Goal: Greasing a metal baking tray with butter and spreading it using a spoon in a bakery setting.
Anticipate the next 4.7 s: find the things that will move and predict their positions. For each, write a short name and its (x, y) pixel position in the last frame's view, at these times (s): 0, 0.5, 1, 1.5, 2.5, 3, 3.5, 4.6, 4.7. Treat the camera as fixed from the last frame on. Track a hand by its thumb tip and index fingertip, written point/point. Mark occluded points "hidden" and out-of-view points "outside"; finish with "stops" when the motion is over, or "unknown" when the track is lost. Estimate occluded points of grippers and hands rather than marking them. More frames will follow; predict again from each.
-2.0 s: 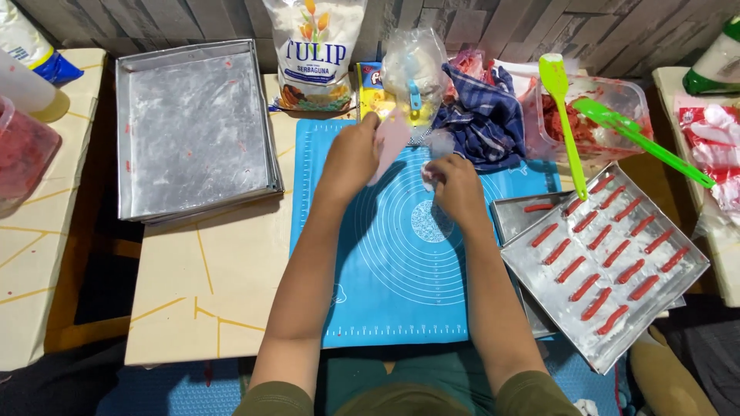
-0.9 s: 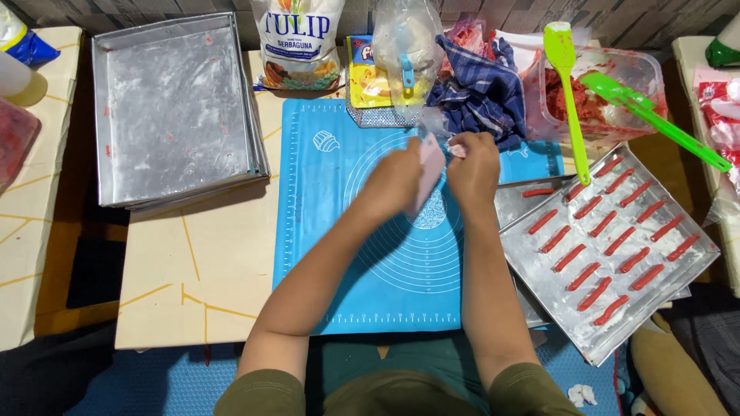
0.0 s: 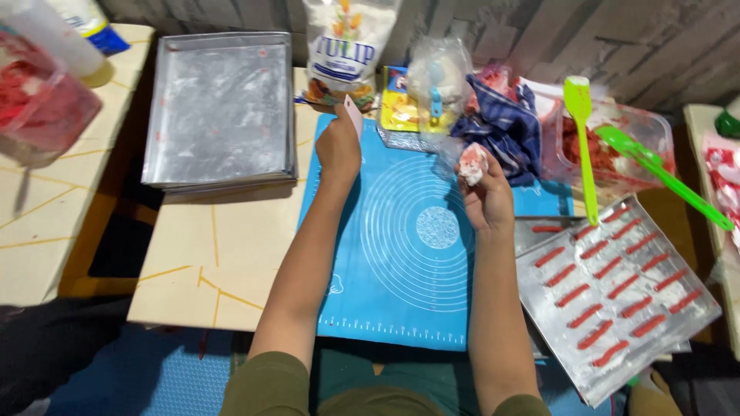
pink plastic dough scraper: (353, 117) (342, 127) (332, 137) stops
crumpled greasy tissue wad: (472, 164) (471, 162) (467, 161) (479, 159) (463, 173) (424, 178) (410, 169) (411, 209) (417, 176)
empty metal baking tray: (222, 109) (222, 109) (229, 113) (207, 100) (374, 249) (389, 243) stops
left hand: (348, 115)/(340, 116) (343, 108)/(344, 107) (161, 164)/(146, 165) (107, 132)/(103, 132) (307, 307)/(299, 277) (332, 201)/(326, 176) (338, 165)/(347, 161) (324, 155)/(341, 157) (328, 157)/(339, 149)
right hand: (474, 167)/(480, 151) (481, 166)/(481, 149) (487, 158)/(476, 152) (481, 165)/(478, 155) (462, 176)/(461, 162) (429, 185)/(423, 173) (409, 170)/(410, 169) (418, 208)/(407, 205) (423, 182)/(415, 174)

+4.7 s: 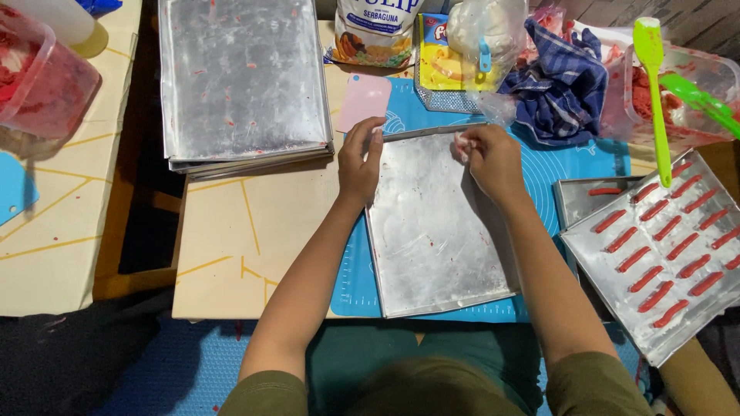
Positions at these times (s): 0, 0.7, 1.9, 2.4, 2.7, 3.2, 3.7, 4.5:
crumpled greasy tissue wad: (462, 147) (412, 142) (379, 196) (371, 156) (370, 188) (368, 229) (446, 200) (416, 180)
empty metal baking tray: (441, 221) (431, 213) (440, 219) (439, 221) (438, 224) (434, 234) (438, 235) (438, 221)
left hand: (376, 132)/(385, 122) (347, 123)/(371, 103) (373, 140)/(378, 112) (343, 130)/(371, 102) (361, 133)/(385, 106) (385, 135)/(390, 114) (388, 146)/(400, 145) (371, 141)/(388, 136)
right hand: (470, 152)/(462, 144) (410, 138)/(416, 142) (389, 195)/(380, 196) (376, 158)/(370, 157) (375, 186)/(372, 192) (372, 229)/(373, 236) (450, 202)/(445, 199) (417, 184)/(415, 182)

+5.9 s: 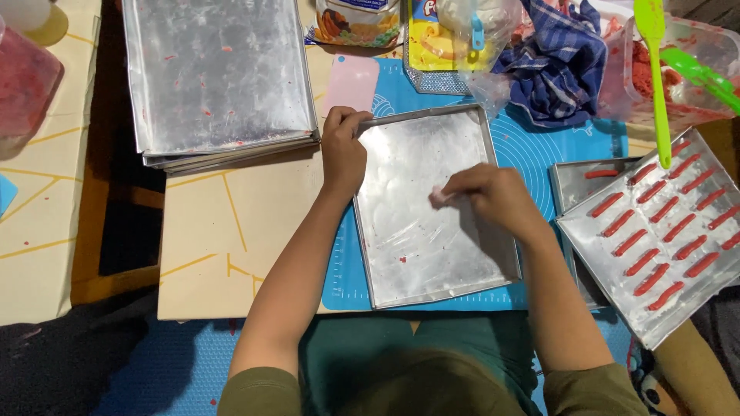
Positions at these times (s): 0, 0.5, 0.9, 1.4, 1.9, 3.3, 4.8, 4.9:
crumpled greasy tissue wad: (439, 196) (433, 201) (487, 170) (478, 198) (469, 151) (462, 173) (445, 170) (437, 184)
empty metal baking tray: (434, 206) (432, 207) (435, 206) (433, 206) (431, 207) (422, 190) (423, 179) (424, 178)
left hand: (350, 127)/(372, 119) (351, 128)/(373, 119) (353, 128)/(372, 121) (358, 123)/(370, 120) (357, 125)/(371, 118) (358, 119)/(355, 105) (344, 122)/(330, 92) (344, 125)/(333, 92)
right hand: (472, 197)/(446, 196) (449, 207)/(430, 207) (510, 179)/(488, 171) (491, 201)/(471, 202) (481, 152)/(465, 150) (467, 175)/(462, 173) (453, 175)/(443, 173) (445, 188)/(436, 186)

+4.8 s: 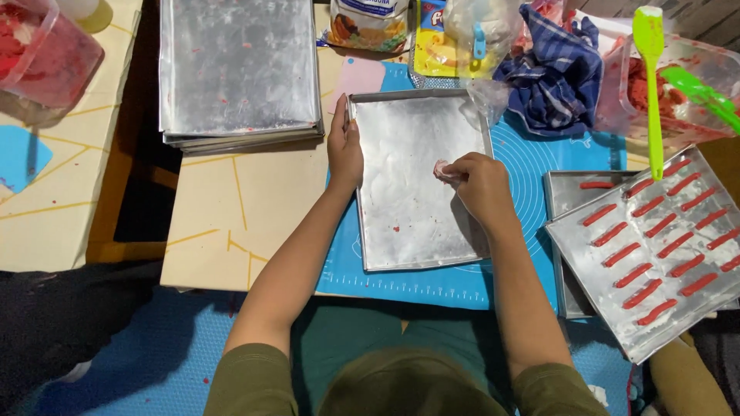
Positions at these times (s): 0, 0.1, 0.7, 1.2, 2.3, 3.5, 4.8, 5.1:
crumpled greasy tissue wad: (444, 171) (435, 183) (428, 191) (396, 243) (385, 192) (390, 208) (428, 225) (459, 186)
left hand: (350, 122)/(340, 93) (351, 125)/(342, 93) (353, 125)/(357, 100) (351, 126)/(355, 100) (351, 128)/(357, 103) (353, 127)/(354, 102) stops
right hand: (451, 176)/(442, 173) (443, 188)/(434, 185) (429, 198)/(430, 191) (426, 247)/(401, 238) (406, 195)/(384, 186) (391, 213)/(388, 209) (436, 235)/(429, 225) (476, 200)/(464, 184)

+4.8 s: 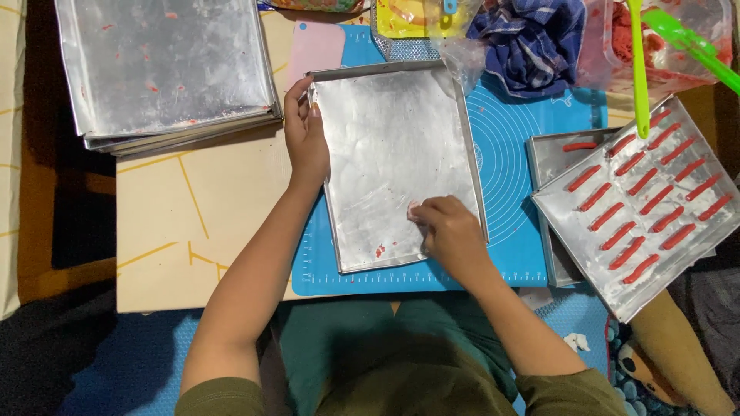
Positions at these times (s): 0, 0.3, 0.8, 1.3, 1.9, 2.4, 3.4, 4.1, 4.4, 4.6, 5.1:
crumpled greasy tissue wad: (414, 211) (445, 167) (401, 203) (385, 180) (363, 160) (375, 74) (319, 82) (319, 81) (320, 88) (321, 93) (325, 84)
left hand: (315, 112)/(311, 79) (316, 110)/(309, 74) (315, 109)/(308, 74) (315, 109)/(307, 73) (314, 105)/(305, 72) (312, 104)/(292, 66) (311, 110)/(300, 82) stops
right hand: (424, 222)/(415, 212) (465, 181)/(450, 165) (407, 213)/(401, 203) (386, 186)/(383, 183) (376, 171)/(361, 165) (379, 92)/(370, 80) (331, 92)/(317, 92) (321, 86)/(313, 81) (319, 80)/(317, 75) (327, 96)/(327, 99) (331, 91)/(322, 90)

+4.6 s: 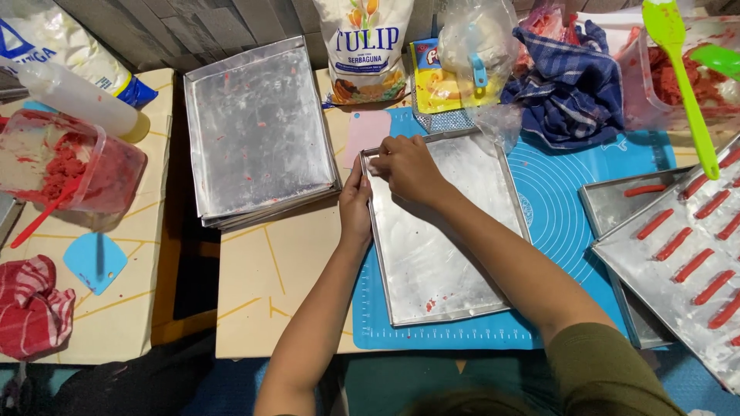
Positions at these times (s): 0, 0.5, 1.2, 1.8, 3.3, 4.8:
crumpled greasy tissue wad: (372, 169) (375, 162) (396, 262) (494, 247) (422, 252) (424, 306)
right hand: (377, 170)/(378, 172) (380, 166)/(373, 166) (401, 265)/(392, 265) (498, 252)/(495, 245) (444, 262)/(426, 250) (455, 313)/(423, 305)

